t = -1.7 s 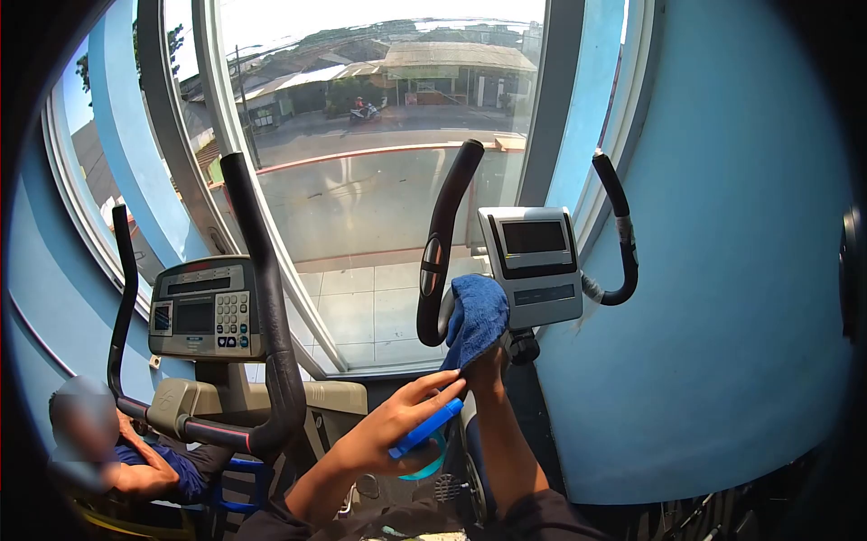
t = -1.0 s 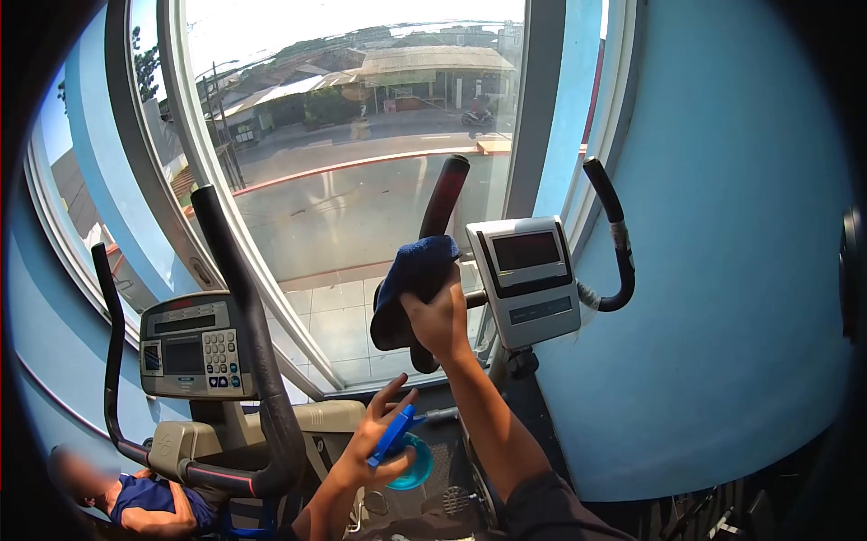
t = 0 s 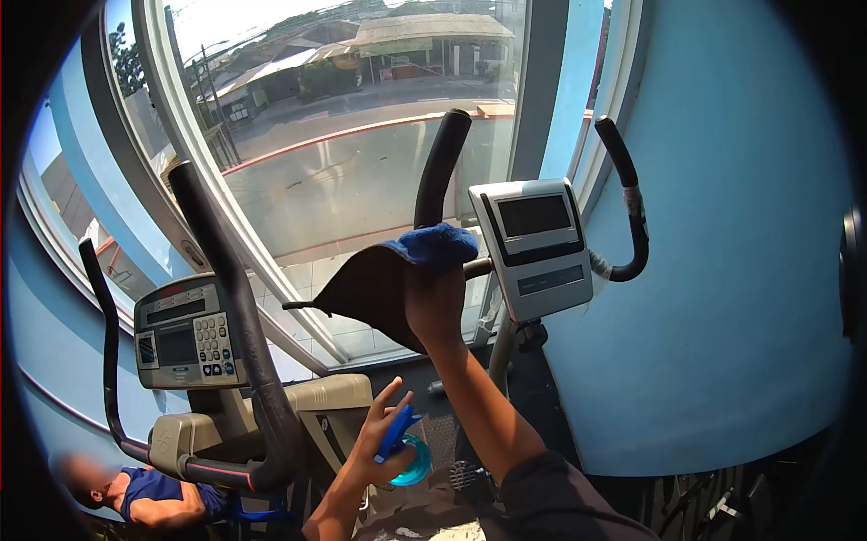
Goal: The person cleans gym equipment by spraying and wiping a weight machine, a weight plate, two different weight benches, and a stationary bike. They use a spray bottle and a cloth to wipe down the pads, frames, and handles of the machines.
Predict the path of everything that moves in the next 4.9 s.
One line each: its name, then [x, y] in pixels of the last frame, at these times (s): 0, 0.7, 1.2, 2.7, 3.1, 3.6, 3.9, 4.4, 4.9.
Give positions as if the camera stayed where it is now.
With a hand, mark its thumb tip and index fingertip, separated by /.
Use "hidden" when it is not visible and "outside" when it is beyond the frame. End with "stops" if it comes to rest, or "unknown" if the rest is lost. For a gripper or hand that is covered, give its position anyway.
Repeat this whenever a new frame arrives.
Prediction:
blue spray bottle: [404, 452] [402, 466] [442, 473] [498, 399] [501, 397] [500, 418] [494, 447] [485, 489] [463, 487]
blue and grey cloth: [396, 275] [452, 290] [463, 388] [606, 150] [619, 205] [563, 322] [576, 359] [516, 365] [500, 418]
left hand: [408, 451]/[413, 398] [407, 466]/[409, 418] [447, 475]/[457, 427] [499, 405]/[521, 372] [502, 404]/[526, 374] [499, 422]/[514, 394] [495, 446]/[503, 420] [486, 487]/[483, 465] [466, 488]/[463, 472]
right hand: [403, 269]/[423, 249] [456, 288]/[452, 267] [464, 394]/[464, 373] [605, 153]/[613, 134] [622, 206]/[629, 198] [548, 317]/[554, 304] [565, 360]/[567, 346] [512, 362]/[516, 357] [492, 424]/[502, 412]

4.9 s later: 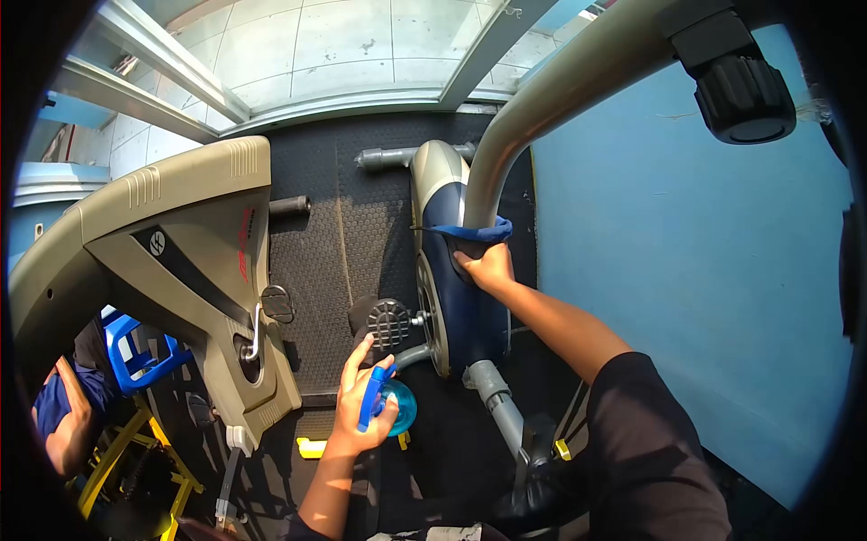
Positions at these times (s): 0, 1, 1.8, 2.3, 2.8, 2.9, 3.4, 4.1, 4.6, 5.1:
blue spray bottle: [387, 403] [423, 429] [424, 496] [381, 411] [347, 374] [340, 362] [333, 342] [335, 337] [345, 347] [347, 360]
blue and grey cloth: [471, 242] [485, 304] [488, 263] [439, 327] [432, 285] [435, 297] [405, 198] [407, 224] [418, 249] [435, 361]
left hand: [392, 405]/[390, 365] [424, 425]/[425, 390] [427, 493]/[415, 469] [385, 410]/[377, 382] [348, 371]/[339, 349] [341, 359]/[331, 339] [334, 342]/[328, 321] [337, 336]/[331, 315] [347, 343]/[337, 321] [348, 356]/[336, 335]
right hand: [454, 250]/[476, 229] [488, 347]/[470, 317] [519, 337]/[507, 310] [447, 347]/[446, 324] [433, 322]/[423, 289] [434, 323]/[425, 286] [408, 224]/[407, 206] [412, 239]/[409, 216] [423, 262]/[418, 241] [456, 378]/[436, 366]

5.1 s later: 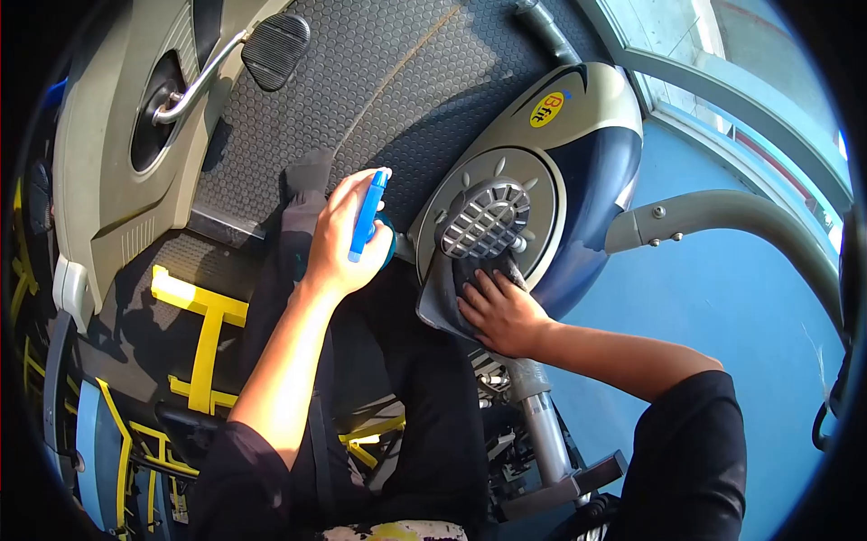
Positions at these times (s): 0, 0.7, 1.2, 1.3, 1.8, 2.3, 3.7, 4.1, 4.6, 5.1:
blue spray bottle: [373, 230] [346, 276] [371, 332] [371, 332] [411, 413] [461, 525] [474, 368] [478, 367] [474, 354] [473, 360]
blue and grey cloth: [463, 293] [433, 297] [513, 285] [482, 315] [458, 362] [718, 466] [590, 304] [625, 174] [568, 113] [621, 188]
left hand: [377, 223]/[386, 172] [348, 266]/[354, 222] [371, 322]/[380, 289] [373, 322]/[382, 289] [418, 415]/[429, 375] [466, 522]/[487, 507] [470, 369]/[490, 350] [470, 373]/[491, 346] [469, 371]/[483, 342] [469, 370]/[485, 342]
right hand: [482, 334]/[460, 301] [448, 330]/[427, 298] [542, 318]/[513, 297] [506, 341]/[477, 332] [451, 383]/[454, 353] [689, 475]/[742, 449] [562, 323]/[578, 304] [630, 179]/[633, 157] [588, 104]/[584, 87] [630, 195]/[627, 166]

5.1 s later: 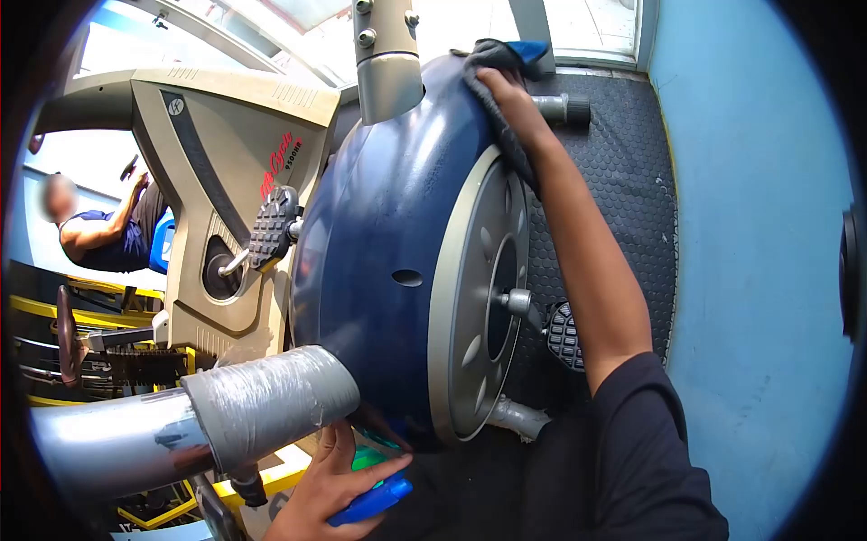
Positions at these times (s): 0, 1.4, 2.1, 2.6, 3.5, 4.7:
blue spray bottle: [371, 484] [356, 513] outside [352, 540] outside [303, 480]
blue and grey cloth: [503, 92] [409, 276] [452, 373] [517, 220] [500, 419] [507, 481]
left hand: [381, 514]/[406, 460] [362, 521]/[387, 490] outside/[359, 512] outside/[361, 509] outside/[333, 529] [290, 474]/[280, 438]
right hand: [478, 77]/[460, 76] [374, 403]/[391, 270] [409, 446]/[424, 412] [498, 177]/[492, 171] [454, 450]/[454, 415] [496, 496]/[499, 473]

